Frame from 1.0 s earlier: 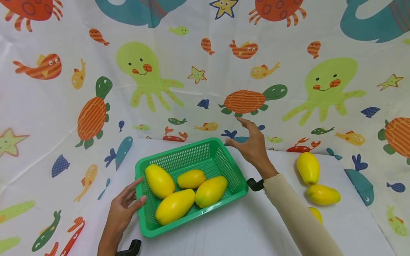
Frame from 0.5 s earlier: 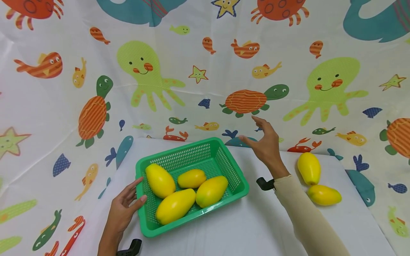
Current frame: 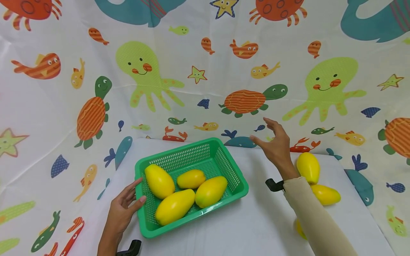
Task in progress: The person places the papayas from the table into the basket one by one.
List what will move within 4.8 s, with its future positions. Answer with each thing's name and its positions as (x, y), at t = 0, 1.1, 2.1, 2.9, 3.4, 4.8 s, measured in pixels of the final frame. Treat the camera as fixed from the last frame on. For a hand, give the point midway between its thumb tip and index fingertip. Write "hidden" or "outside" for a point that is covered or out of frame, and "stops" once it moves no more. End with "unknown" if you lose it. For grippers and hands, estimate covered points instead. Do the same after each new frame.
yellow papaya: (308, 168) (308, 168) (308, 168) (309, 165) (297, 166) (282, 153)
right hand: (255, 127) (290, 141) (302, 158) (306, 160) (296, 162) (280, 147)

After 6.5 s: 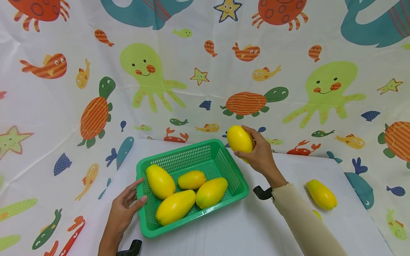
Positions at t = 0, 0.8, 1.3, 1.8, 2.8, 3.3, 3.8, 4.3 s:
yellow papaya: (240, 142) (222, 144) (213, 151) (210, 155) (207, 162) (205, 165) (206, 166) (209, 168)
right hand: (235, 139) (217, 142) (208, 150) (204, 154) (200, 161) (199, 164) (199, 164) (201, 156)

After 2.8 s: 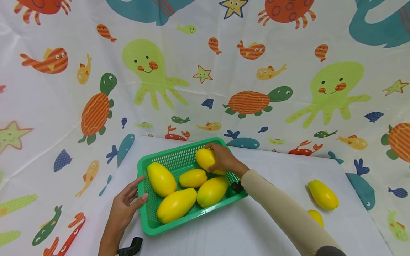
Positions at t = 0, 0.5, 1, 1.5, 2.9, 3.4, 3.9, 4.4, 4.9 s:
right hand: (201, 159) (201, 163) (200, 163) (203, 155) (242, 153) (262, 166) (277, 181) (292, 195) (302, 209)

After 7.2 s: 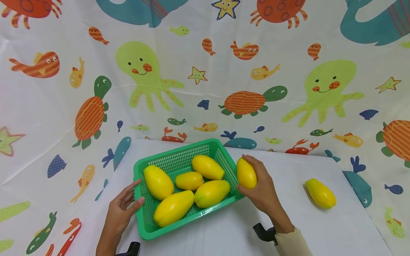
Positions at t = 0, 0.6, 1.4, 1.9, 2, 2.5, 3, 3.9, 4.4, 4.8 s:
yellow papaya: (247, 174) (223, 167) (205, 165) (199, 166) (198, 166) (195, 166) (195, 163) (193, 166) (184, 163) (182, 165)
right hand: (237, 172) (214, 167) (195, 165) (189, 168) (188, 168) (186, 167) (186, 164) (187, 166) (189, 162) (191, 161)

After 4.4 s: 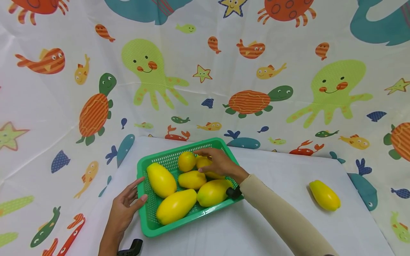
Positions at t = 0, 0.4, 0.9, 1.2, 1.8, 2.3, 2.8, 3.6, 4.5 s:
right hand: (192, 161) (194, 160) (208, 157) (217, 156) (236, 152) (260, 154) (282, 160) unknown

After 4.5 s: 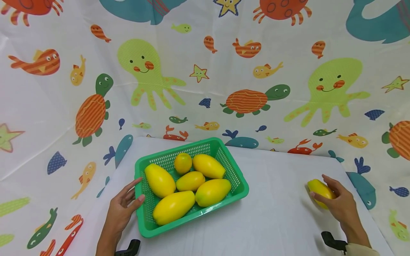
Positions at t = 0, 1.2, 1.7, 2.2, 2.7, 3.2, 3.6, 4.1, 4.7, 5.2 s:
yellow papaya: (322, 193) hidden (279, 177) (270, 163) (255, 154) (239, 149) (225, 152) (214, 161) (210, 168) (208, 171)

